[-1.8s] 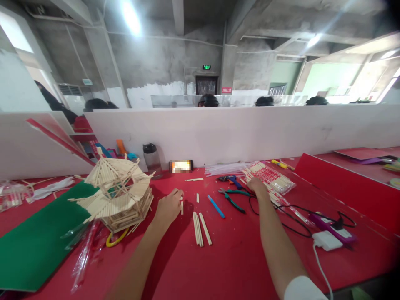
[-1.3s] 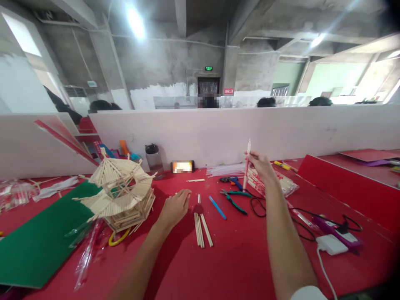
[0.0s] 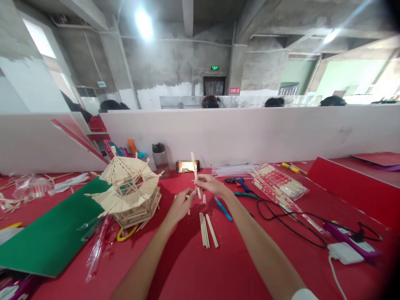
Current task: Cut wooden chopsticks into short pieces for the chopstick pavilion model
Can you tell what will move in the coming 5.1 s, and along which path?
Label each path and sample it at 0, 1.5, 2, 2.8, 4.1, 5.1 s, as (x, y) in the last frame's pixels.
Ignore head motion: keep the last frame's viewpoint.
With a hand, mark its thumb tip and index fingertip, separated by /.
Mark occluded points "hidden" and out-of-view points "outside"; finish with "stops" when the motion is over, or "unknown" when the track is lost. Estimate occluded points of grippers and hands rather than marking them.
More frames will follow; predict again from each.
long wooden chopstick: hidden (206, 195) (200, 195) (189, 190) stops
long wooden chopstick: hidden (208, 195) (203, 194) (200, 191) (211, 202) (211, 202)
red-printed clear chopstick wrapper: (196, 176) (259, 180) hidden hidden hidden hidden
left hand: (196, 191)/(197, 196) (188, 187)/(189, 189) (185, 184)/(185, 186) (192, 187)/(189, 191) (195, 196)/(196, 195) (194, 196)/(196, 190)
right hand: (195, 182)/(196, 186) (252, 172)/(250, 169) (207, 200)/(205, 203) (205, 200)/(205, 200) (202, 203)/(203, 195) (199, 202)/(197, 193)

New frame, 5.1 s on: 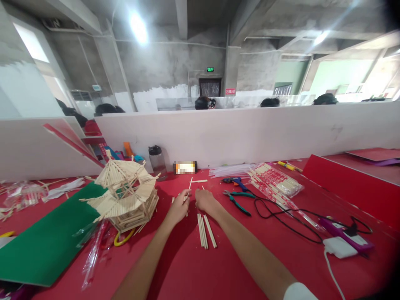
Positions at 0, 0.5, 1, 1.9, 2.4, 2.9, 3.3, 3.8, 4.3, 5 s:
long wooden chopstick: (189, 190) (192, 189) (196, 188) (191, 186) (193, 186) (196, 188) (196, 191) (195, 190) (191, 182) (191, 184)
right hand: (197, 203)/(194, 194) (201, 204)/(198, 198) (198, 205)/(198, 200) (201, 202)/(200, 201) (198, 204)/(198, 203) (194, 200)/(195, 202) (202, 199)/(201, 199) (196, 207)/(191, 204) (199, 193)/(194, 190) (197, 190)/(196, 186)

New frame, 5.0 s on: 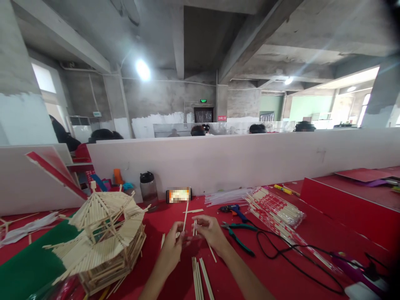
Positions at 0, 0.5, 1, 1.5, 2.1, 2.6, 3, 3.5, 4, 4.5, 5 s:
long wooden chopstick: (186, 217) (191, 214) (194, 215) (192, 219) (194, 220) (199, 216) stops
short cut chopstick piece: (195, 227) (196, 232) (195, 236) (195, 239) (194, 241) (198, 237) stops
left hand: (187, 229)/(187, 228) (193, 236)/(192, 235) (196, 238)/(192, 235) (196, 241)/(193, 236) (197, 243)/(191, 236) (197, 246)/(199, 228) (197, 245)/(200, 227) (194, 244)/(198, 228) (198, 247)/(199, 229) (197, 243)/(198, 223) (196, 248)/(201, 226)
right hand: (193, 225)/(192, 220) (194, 231)/(193, 224) (192, 236)/(193, 229) (193, 236)/(194, 230) (193, 234)/(193, 235) (196, 230)/(197, 227) (197, 228)/(199, 221) (195, 233)/(198, 222) (196, 235)/(200, 224) stops

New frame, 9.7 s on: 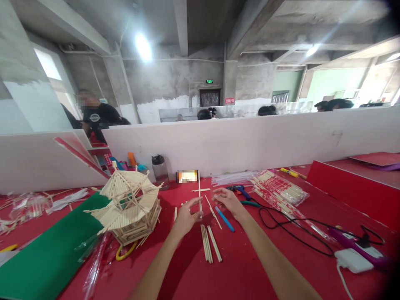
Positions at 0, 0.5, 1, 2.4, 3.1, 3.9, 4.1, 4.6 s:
blue marker pen: (224, 218) (225, 218) (224, 209) (224, 196) (217, 195) (211, 202) stops
right hand: (215, 196)/(215, 193) (220, 211)/(222, 209) (220, 204)/(220, 203) (222, 200)/(214, 191) (208, 198)/(208, 200) (206, 201)/(203, 201) stops

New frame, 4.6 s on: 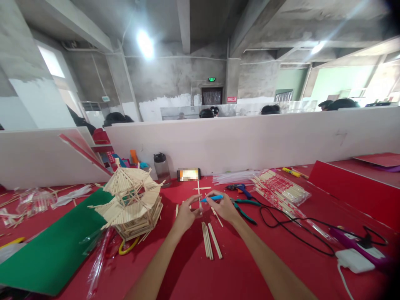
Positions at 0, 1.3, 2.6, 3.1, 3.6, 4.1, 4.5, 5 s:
short cut chopstick piece: (201, 207) (200, 206) (200, 207) (199, 217) stops
left hand: (206, 208)/(203, 196) (204, 208)/(202, 196) (203, 211)/(202, 198) (200, 214)/(201, 204) (197, 211)/(202, 203) (203, 203)/(203, 198) (200, 203)/(199, 202) (198, 211)/(201, 208)
right hand: (208, 198)/(206, 199) (216, 198)/(211, 194) (214, 202)/(211, 197) (214, 202)/(212, 197) (212, 202)/(211, 198) (205, 203)/(207, 198) stops

